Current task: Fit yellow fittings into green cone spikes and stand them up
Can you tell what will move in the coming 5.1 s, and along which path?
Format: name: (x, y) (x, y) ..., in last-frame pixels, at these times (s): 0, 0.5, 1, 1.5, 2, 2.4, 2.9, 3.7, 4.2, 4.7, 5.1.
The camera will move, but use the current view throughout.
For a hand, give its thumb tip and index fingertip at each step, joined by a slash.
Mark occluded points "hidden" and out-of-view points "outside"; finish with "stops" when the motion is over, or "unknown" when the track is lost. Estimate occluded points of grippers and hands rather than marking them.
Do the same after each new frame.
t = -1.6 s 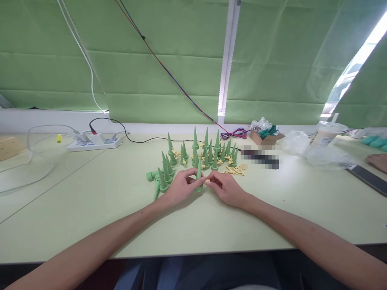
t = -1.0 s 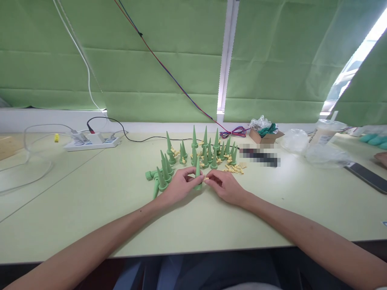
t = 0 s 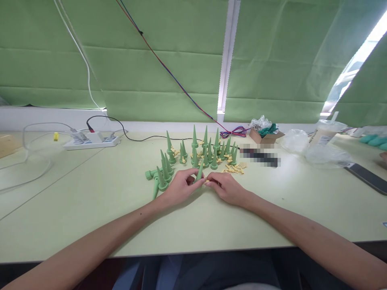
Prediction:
green cone spike: (200, 174) (201, 176) (204, 181) (208, 175) (187, 165) (185, 163) (185, 162) stops
green cone spike: (161, 180) (161, 180) (161, 180) (161, 180) (161, 180) (161, 180) (162, 181) (195, 173) (204, 172) (202, 172) (199, 173)
yellow valve fitting: (207, 182) (207, 181) (208, 183) hidden hidden hidden hidden (191, 166) stops
left hand: (205, 179)/(201, 184) (206, 180)/(198, 186) (209, 187)/(208, 187) (206, 184)/(202, 191) (208, 194)/(204, 202) (209, 194)/(202, 204) (206, 198)/(197, 206) (208, 193)/(195, 202) (204, 180)/(201, 178) (202, 177)/(197, 184) (201, 174)/(195, 182)
right hand: (208, 182)/(208, 188) (208, 176)/(206, 176) (210, 176)/(209, 178) (211, 168)/(212, 171) (187, 157)/(188, 158) (186, 153)/(184, 152) (154, 164)/(162, 163) (197, 165)/(200, 172) (204, 164)/(205, 170) (206, 159)/(207, 168) (225, 164)/(226, 169)

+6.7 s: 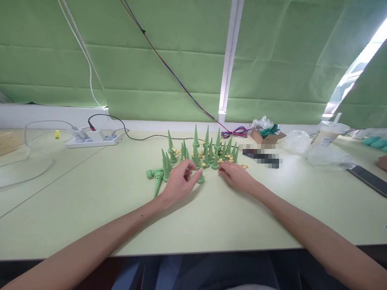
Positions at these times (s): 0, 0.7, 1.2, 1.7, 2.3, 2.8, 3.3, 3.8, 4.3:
left hand: (201, 171)/(195, 173) (207, 182)/(207, 183) (205, 179)/(205, 187) (204, 179)/(204, 183) (203, 177)/(199, 180) (204, 174)/(197, 182) (204, 174)/(198, 182) (206, 176)/(198, 182) (207, 180)/(200, 184)
right hand: (221, 171)/(221, 174) (213, 172)/(212, 176) (211, 176)/(211, 177) (212, 176)/(213, 180) (213, 175)/(212, 178) (213, 175)/(211, 180) stops

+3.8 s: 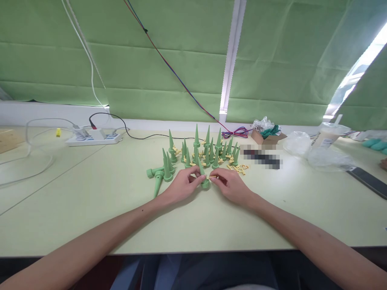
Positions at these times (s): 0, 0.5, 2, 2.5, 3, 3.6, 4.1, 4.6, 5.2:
green cone spike: (203, 174) (204, 173) (207, 181) (206, 181) (206, 174) (206, 173) (208, 172) (206, 178) (205, 175)
left hand: (206, 176)/(199, 181) (208, 180)/(200, 183) (207, 176)/(201, 189) (208, 180)/(201, 187) (207, 178)/(199, 184) (206, 178)/(198, 185) (202, 173)/(202, 171) (206, 173)/(201, 187) (206, 179)/(201, 186)
right hand: (212, 178)/(210, 181) (213, 178)/(210, 182) (213, 174)/(212, 177) (213, 174)/(213, 178) (213, 174)/(212, 176) (214, 173)/(216, 183) (216, 170)/(219, 181) (213, 175)/(215, 184) (212, 176)/(219, 186)

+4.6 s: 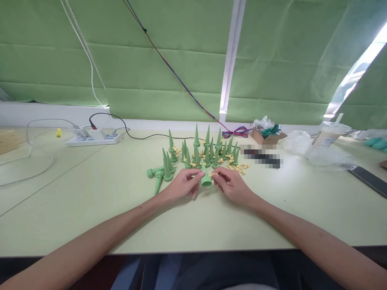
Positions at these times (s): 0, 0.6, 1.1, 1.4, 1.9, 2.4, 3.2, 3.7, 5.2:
green cone spike: (206, 178) (205, 175) (208, 169) (208, 174) (209, 180) (210, 179) (205, 175) (207, 174) (208, 177)
left hand: (206, 173)/(201, 186) (207, 179)/(201, 186) (204, 170)/(202, 177) (206, 171)/(204, 187) (208, 177)/(202, 184) (208, 177)/(200, 180) (205, 167)/(206, 186) (208, 177)/(204, 180) (209, 175)/(203, 186)

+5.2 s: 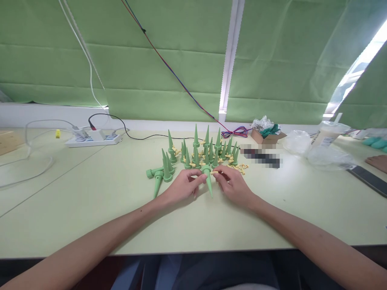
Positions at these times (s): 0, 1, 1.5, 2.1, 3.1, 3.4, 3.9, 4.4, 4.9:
left hand: (208, 175)/(203, 186) (208, 176)/(204, 176) (207, 169)/(206, 187) (209, 177)/(202, 186) (205, 170)/(206, 186) (207, 173)/(205, 187) (209, 179)/(202, 181) (209, 178)/(203, 180) (209, 176)/(207, 174)
right hand: (214, 172)/(214, 179) (215, 170)/(221, 181) (214, 175)/(212, 181) (213, 177)/(218, 185) (215, 172)/(215, 179) (214, 174)/(216, 182) stops

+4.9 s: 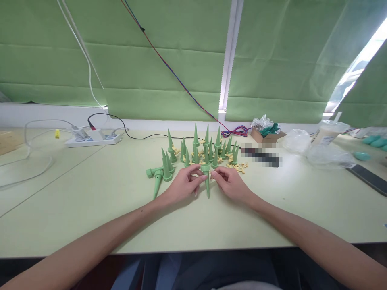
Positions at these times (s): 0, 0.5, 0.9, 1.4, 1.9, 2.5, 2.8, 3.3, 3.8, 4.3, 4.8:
green cone spike: (207, 179) (203, 184) stops
small yellow fitting: hidden hidden hidden hidden (232, 167) (227, 165) (214, 174) (209, 178) (209, 178) (212, 174) (212, 175)
left hand: (209, 175)/(206, 173) (207, 178)/(204, 171) (206, 179)/(205, 171) (204, 175)/(204, 174) (204, 176)/(205, 176) (204, 176)/(205, 174) (205, 176)/(205, 171) (206, 175)/(207, 183) (205, 175)/(206, 182) (203, 173)/(204, 173) (206, 179)/(204, 174)
right hand: (211, 172)/(216, 182) (221, 164)/(225, 170) (234, 164)/(238, 169) (232, 167)/(235, 172) (236, 169)/(232, 169) (228, 165)/(228, 167) (215, 175)/(216, 178) (210, 179)/(212, 181) (211, 177)/(210, 181) (213, 174)/(213, 178) (213, 174)/(213, 178)

